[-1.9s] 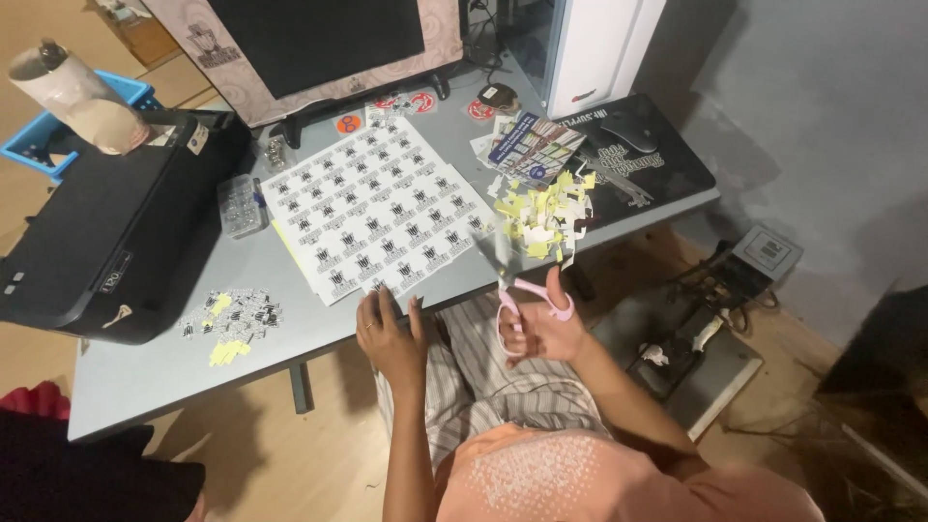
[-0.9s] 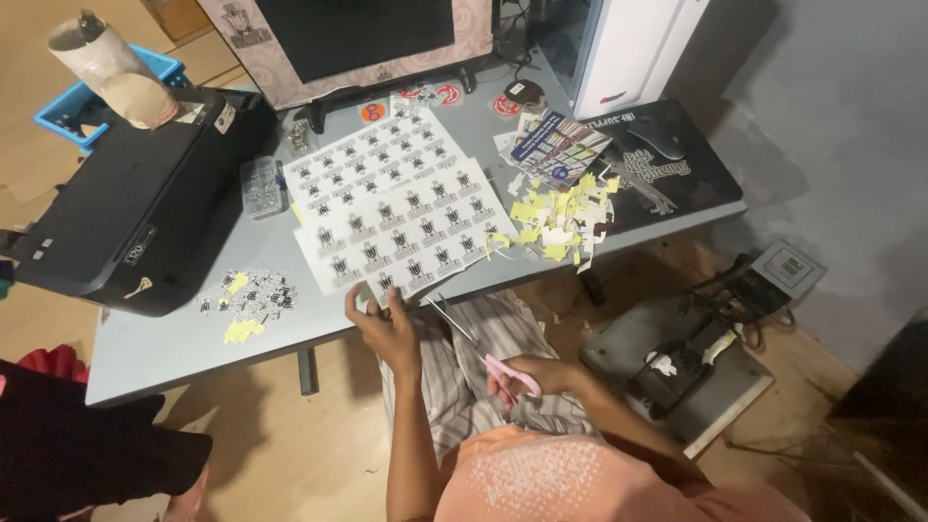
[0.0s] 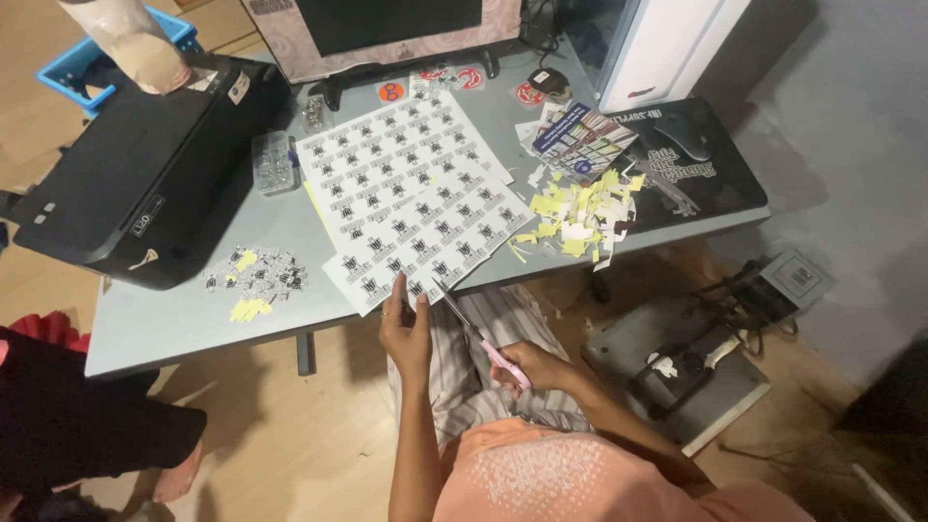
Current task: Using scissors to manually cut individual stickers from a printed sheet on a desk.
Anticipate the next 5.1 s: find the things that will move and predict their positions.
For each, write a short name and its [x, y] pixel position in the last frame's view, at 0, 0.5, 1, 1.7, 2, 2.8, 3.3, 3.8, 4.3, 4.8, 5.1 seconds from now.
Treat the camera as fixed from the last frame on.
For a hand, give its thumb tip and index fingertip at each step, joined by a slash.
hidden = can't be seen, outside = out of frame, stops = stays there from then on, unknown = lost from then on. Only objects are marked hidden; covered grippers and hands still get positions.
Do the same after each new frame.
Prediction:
pink-handled scissors: [481, 339] [479, 339] [479, 340] [475, 336] [475, 332] [486, 308] [466, 284] [456, 272] [456, 264] [450, 261] [449, 255]
partly cut white sticker sheet: [428, 241] [428, 237] [431, 236] [433, 236] [429, 241] [392, 245] [400, 249] [407, 246] [409, 245] stops
left hand: [424, 299]/[400, 278] [423, 298]/[399, 275] [424, 298]/[400, 274] [427, 301]/[401, 276] [428, 302]/[397, 275] [383, 298]/[358, 273] [383, 294]/[349, 271] [389, 296]/[355, 268] [394, 298]/[361, 268] stops
right hand: [486, 374]/[497, 380] [483, 375]/[500, 383] [482, 378]/[498, 384] [477, 370]/[498, 378] [476, 368]/[496, 376] [506, 353]/[514, 335] [483, 294]/[505, 300] [478, 278]/[501, 279] [481, 274]/[495, 270] [479, 268]/[487, 266] [484, 262]/[495, 251]

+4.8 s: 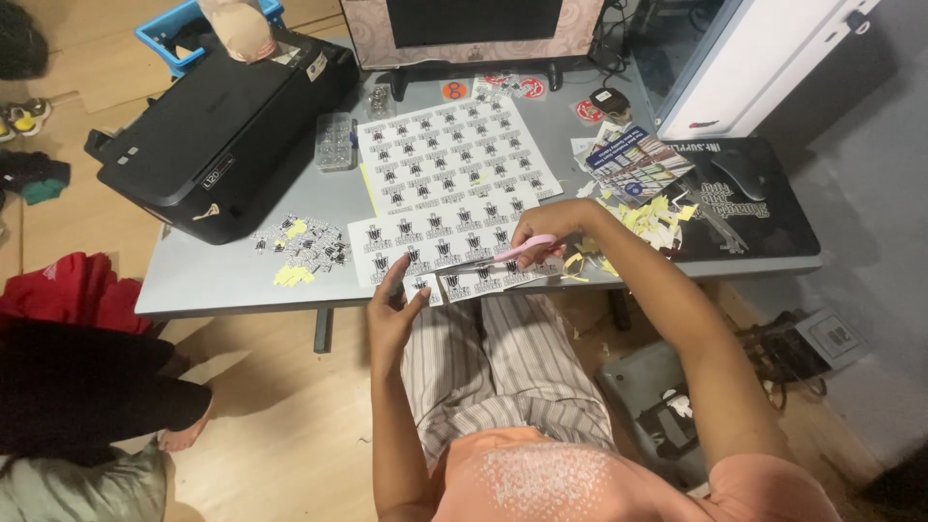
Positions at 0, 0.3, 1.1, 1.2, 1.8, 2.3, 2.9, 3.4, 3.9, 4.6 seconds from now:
pink-handled scissors: [490, 260] [489, 253] [487, 251] [499, 247] [538, 282] [508, 292] [501, 303] [503, 311] [507, 313] [509, 321]
partly cut white sticker sheet: [455, 236] [458, 235] [456, 233] [450, 222] [461, 195] [448, 171] stops
single square white sticker: hidden hidden [434, 285] [433, 279] [437, 246] [459, 247] [464, 255] [456, 251] [463, 264] [463, 274]
left hand: [432, 290]/[405, 256] [436, 288]/[409, 254] [443, 284]/[410, 246] [440, 278]/[405, 241] [436, 247]/[377, 227] [461, 245]/[448, 239] [459, 258]/[453, 246] [461, 257]/[445, 241] [448, 257]/[449, 234] [461, 282]/[454, 280]
right hand: [518, 270]/[526, 270] [523, 265]/[535, 256] [519, 264]/[525, 258] [536, 257]/[541, 254] [557, 318]/[550, 326] [525, 310]/[510, 330] [485, 339]/[496, 345] [490, 353]/[500, 344] [496, 350]/[508, 331] [506, 328]/[499, 332]

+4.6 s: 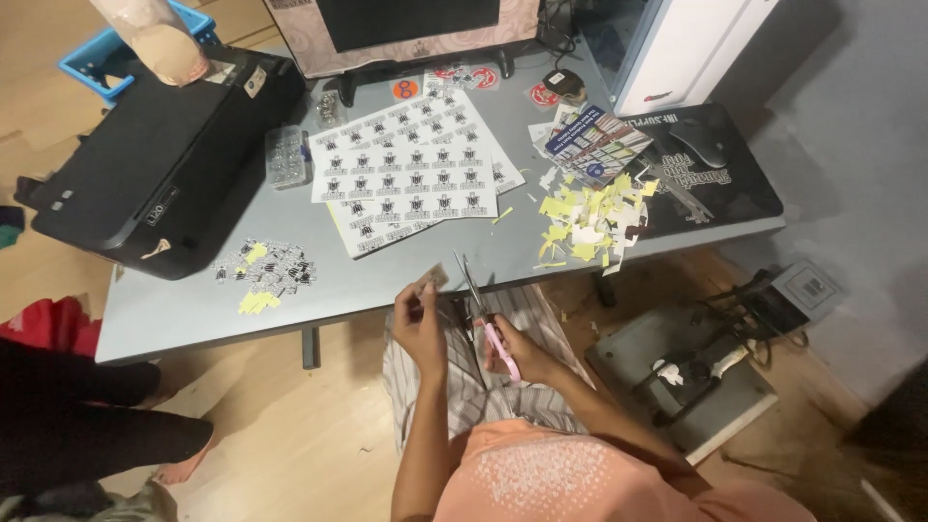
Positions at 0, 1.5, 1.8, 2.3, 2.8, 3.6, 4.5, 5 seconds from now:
single square white sticker: [432, 280] [455, 295] [455, 290] stops
left hand: [430, 288]/[424, 287] [456, 300]/[441, 299] [457, 293]/[441, 292] [454, 293]/[442, 289] [456, 293]/[440, 289] [462, 294]/[442, 284] [458, 295]/[436, 283] [452, 292]/[435, 278]
right hand: [483, 327]/[477, 332] [488, 354]/[491, 340] [487, 352]/[493, 343] [488, 356]/[490, 338] [486, 355]/[491, 342] [489, 350]/[497, 339] [486, 350]/[493, 338] [492, 349]/[485, 316]

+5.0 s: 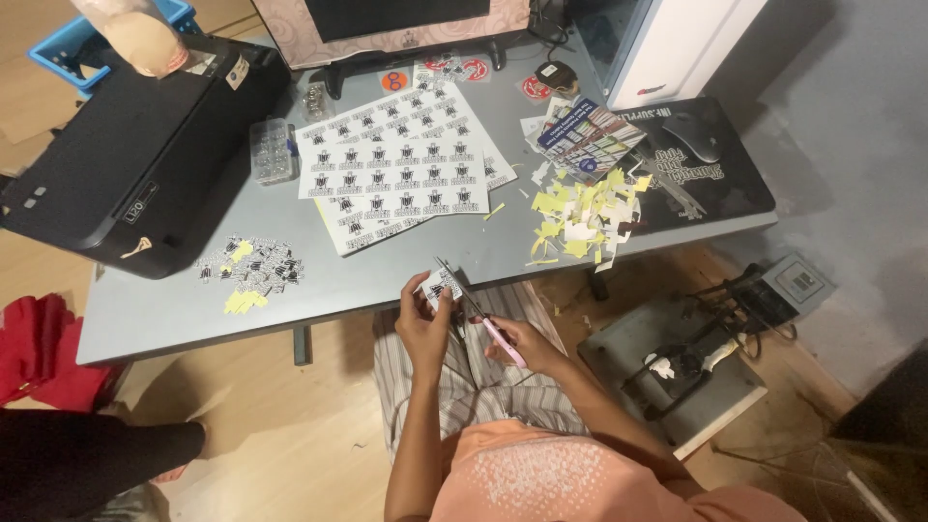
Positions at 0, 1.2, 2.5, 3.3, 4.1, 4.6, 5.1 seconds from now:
left hand: [443, 293]/[425, 279] [436, 284]/[407, 270] [436, 295]/[434, 296] [440, 298]/[438, 301] [449, 289]/[427, 278] [451, 290]/[427, 281] [436, 276]/[413, 272]

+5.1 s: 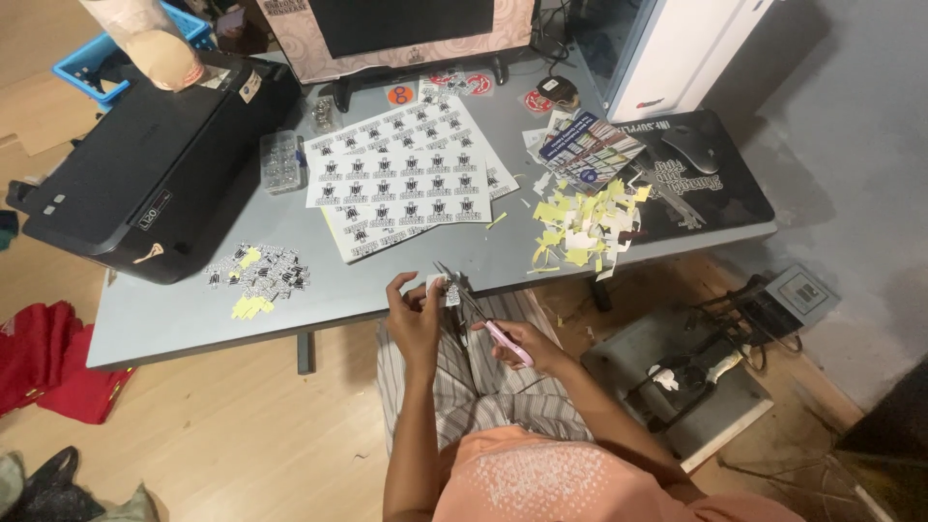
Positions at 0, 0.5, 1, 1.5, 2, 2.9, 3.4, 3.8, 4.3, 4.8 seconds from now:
left hand: [439, 282]/[416, 278] [448, 291]/[420, 277] [449, 292]/[422, 277] [450, 296]/[436, 290] [439, 290]/[432, 285] [441, 292]/[433, 293] [438, 293]/[432, 294] [442, 292]/[436, 294] [436, 287]/[430, 288] [436, 290]/[429, 288]

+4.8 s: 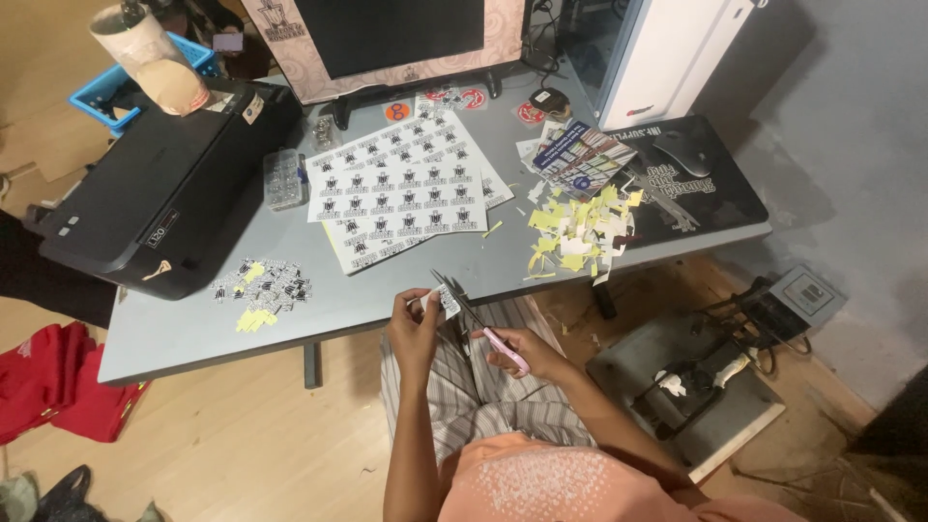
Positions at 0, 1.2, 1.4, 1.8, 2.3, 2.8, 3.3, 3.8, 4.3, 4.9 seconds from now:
single square white sticker: [442, 302] [434, 301] [434, 301] [432, 302] [436, 303] [437, 304] [434, 295] [435, 295] [433, 290] [437, 281]
right hand: [482, 354]/[476, 337] [481, 353]/[475, 335] [481, 353]/[475, 335] [480, 354]/[474, 334] [478, 349]/[482, 347] [483, 334]/[485, 348] [493, 324]/[476, 331] [492, 327]/[473, 331] [487, 341]/[474, 331] [484, 349]/[474, 332]

